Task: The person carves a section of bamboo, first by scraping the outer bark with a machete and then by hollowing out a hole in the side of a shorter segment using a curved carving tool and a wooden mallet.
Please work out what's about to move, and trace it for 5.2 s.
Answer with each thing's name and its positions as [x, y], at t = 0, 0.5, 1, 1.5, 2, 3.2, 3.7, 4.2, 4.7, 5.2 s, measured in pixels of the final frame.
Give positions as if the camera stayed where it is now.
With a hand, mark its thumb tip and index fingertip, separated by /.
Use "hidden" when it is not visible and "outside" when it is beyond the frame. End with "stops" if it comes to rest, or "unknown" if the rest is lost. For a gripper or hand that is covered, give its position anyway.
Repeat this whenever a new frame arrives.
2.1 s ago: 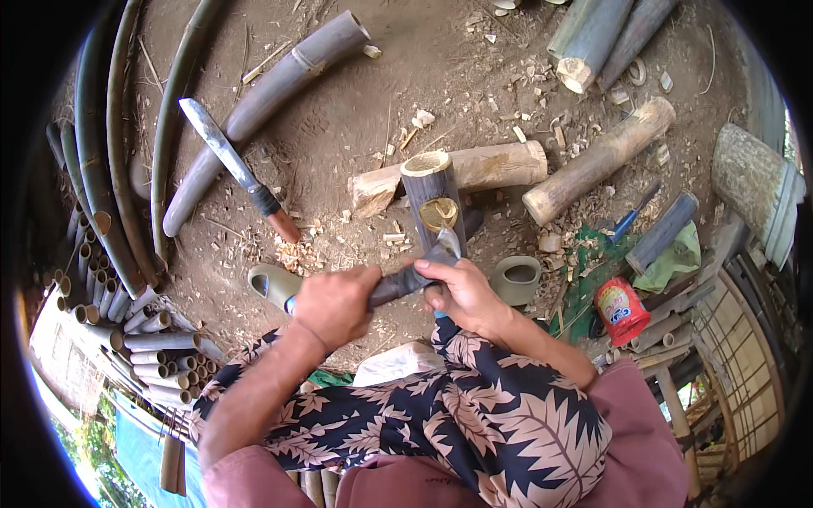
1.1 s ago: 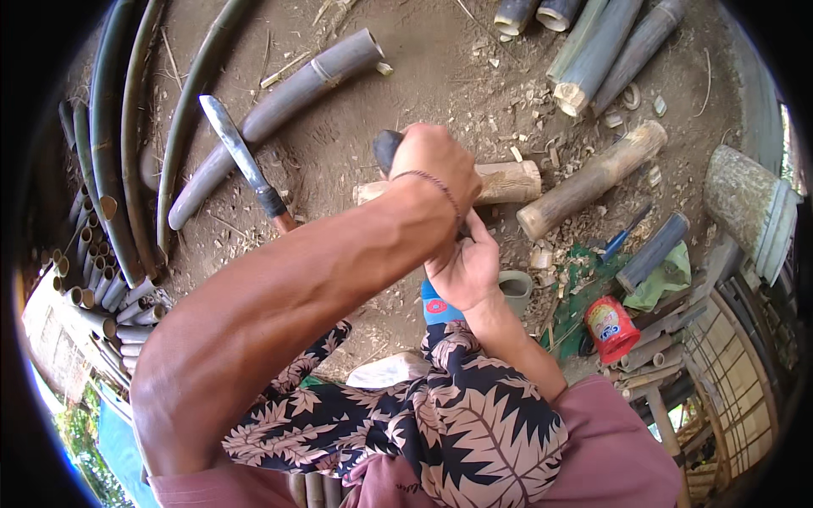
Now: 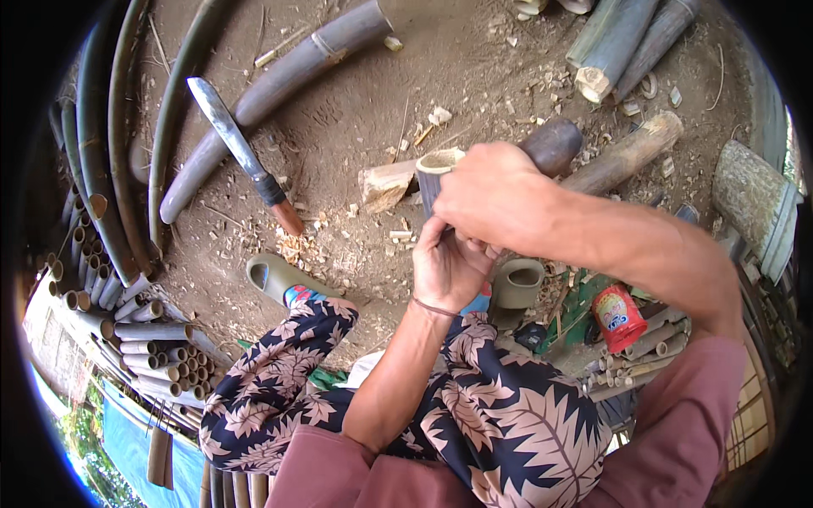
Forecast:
curved carving knife with dark handle: [502, 184] [515, 198] [493, 261] [493, 243] [501, 190] [406, 231] [458, 277] [403, 277] [405, 279] [472, 269]
left hand: [448, 198]/[472, 202] [446, 211]/[472, 202] [481, 245]/[497, 261] [492, 222]/[499, 248] [441, 227]/[489, 234] [385, 243]/[378, 235] [457, 318]/[445, 293] [362, 293]/[367, 277] [364, 294]/[369, 278] [483, 312]/[463, 275]
right hand: [478, 228]/[469, 212] [480, 237]/[482, 226] [492, 276]/[495, 249] [500, 260]/[492, 226] [480, 209]/[482, 197] [454, 221]/[425, 222] [456, 250]/[450, 264] [431, 263]/[410, 264] [433, 260]/[412, 264] [468, 250]/[466, 260]

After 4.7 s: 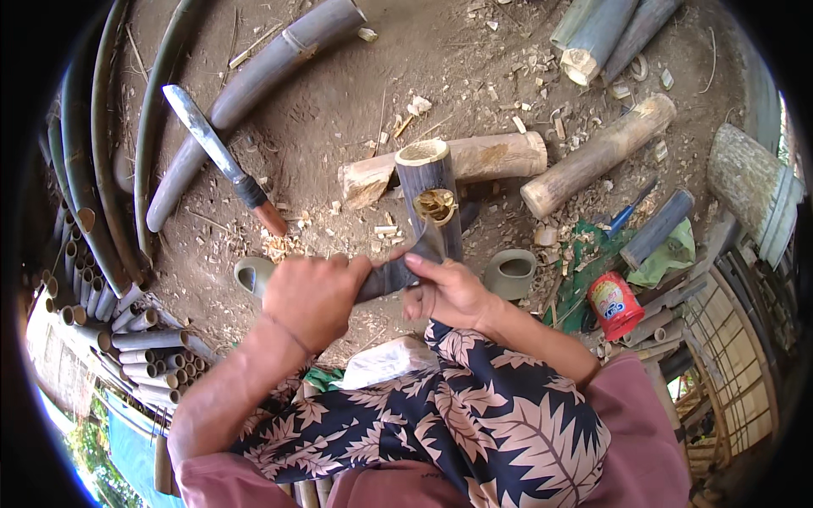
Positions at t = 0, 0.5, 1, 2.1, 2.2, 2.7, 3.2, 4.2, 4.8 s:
curved carving knife with dark handle: [387, 277] [460, 262] [385, 231] [489, 225] [481, 219] [512, 219] [433, 259] [483, 253] [438, 267]
left hand: [347, 294]/[350, 277] [473, 305]/[450, 268] [352, 238]/[346, 230] [482, 212]/[491, 246] [464, 205]/[480, 226] [474, 216]/[504, 226] [434, 237]/[429, 274] [468, 228]/[493, 223] [427, 238]/[421, 265]
right hand: [415, 255]/[394, 260] [453, 243]/[452, 253] [422, 209]/[399, 204] [502, 240]/[496, 218] [494, 227]/[491, 217] [515, 237]/[506, 224] [428, 277]/[431, 260] [505, 273]/[496, 239] [429, 290]/[425, 265]

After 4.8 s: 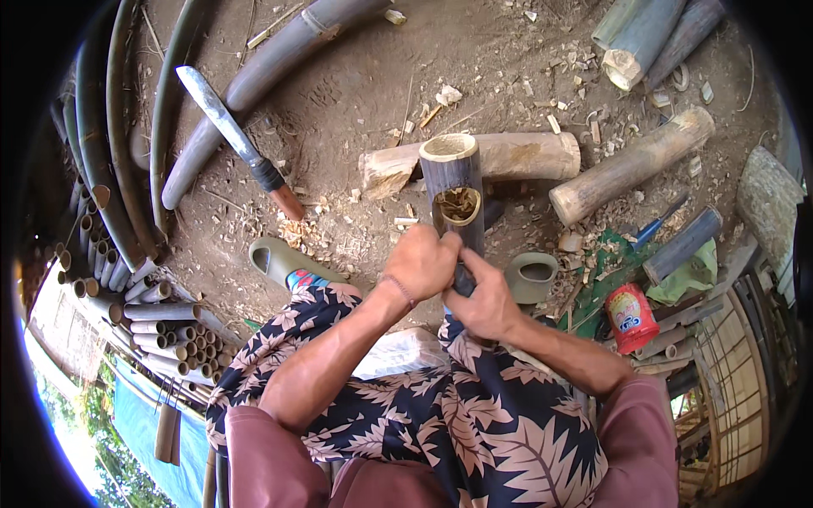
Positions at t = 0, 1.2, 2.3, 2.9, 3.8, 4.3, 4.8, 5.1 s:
curved carving knife with dark handle: [457, 267] [457, 263] [504, 169] [395, 258] [382, 242] [460, 273] [399, 269] [427, 277]
left hand: [448, 235]/[439, 262] [457, 236]/[444, 261] [432, 201]/[486, 217] [388, 287]/[372, 262] [354, 248]/[352, 234] [465, 308]/[451, 291] [354, 277]/[360, 262] [404, 305]/[405, 279]
right hand: [446, 290]/[444, 262] [451, 288]/[453, 254] [477, 201]/[484, 193] [401, 232]/[393, 259] [440, 233]/[413, 230] [459, 243]/[454, 253] [436, 255]/[411, 257] [443, 255]/[434, 259]

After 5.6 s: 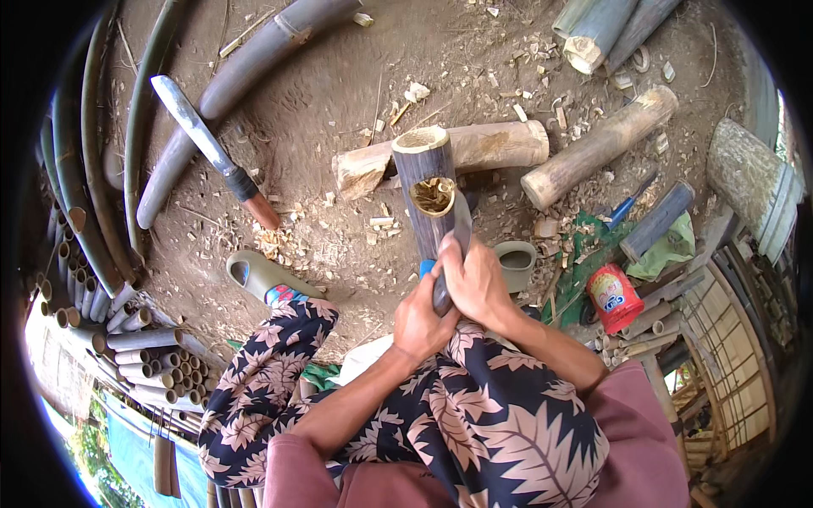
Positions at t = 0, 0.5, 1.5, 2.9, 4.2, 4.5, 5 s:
curved carving knife with dark handle: [451, 264] [378, 197] [500, 226] [533, 235] [538, 177] [540, 164] [477, 295]
left hand: [455, 300]/[437, 269] [354, 195]/[347, 198] [473, 213]/[497, 214] [538, 310]/[514, 253] [459, 208]/[420, 186] [458, 210]/[424, 183] [451, 222]/[434, 182]
right hand: [442, 245]/[439, 250] [434, 192]/[414, 185] [512, 241]/[504, 219] [534, 219]/[507, 237] [536, 161]/[540, 153] [546, 126]/[545, 135] [458, 324]/[459, 310]

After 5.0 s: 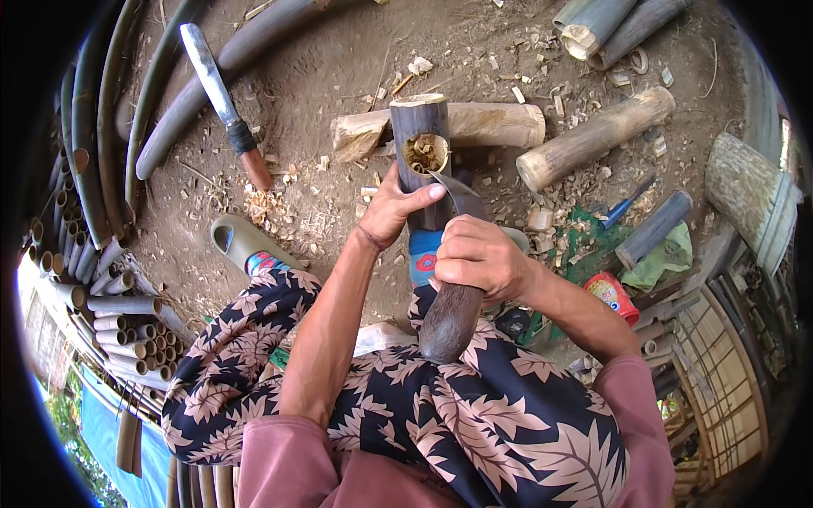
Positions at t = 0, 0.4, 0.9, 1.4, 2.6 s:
curved carving knife with dark handle: [464, 260] [469, 248] [484, 239] [454, 251] [458, 88]
left hand: [441, 190]/[428, 157] [457, 179]/[432, 159] [454, 177]/[420, 159] [431, 181]/[423, 162] [449, 162]/[423, 170]
right hand: [441, 293]/[442, 274] [455, 274]/[452, 263] [469, 268]/[465, 255] [446, 279]/[438, 268] [420, 81]/[428, 74]

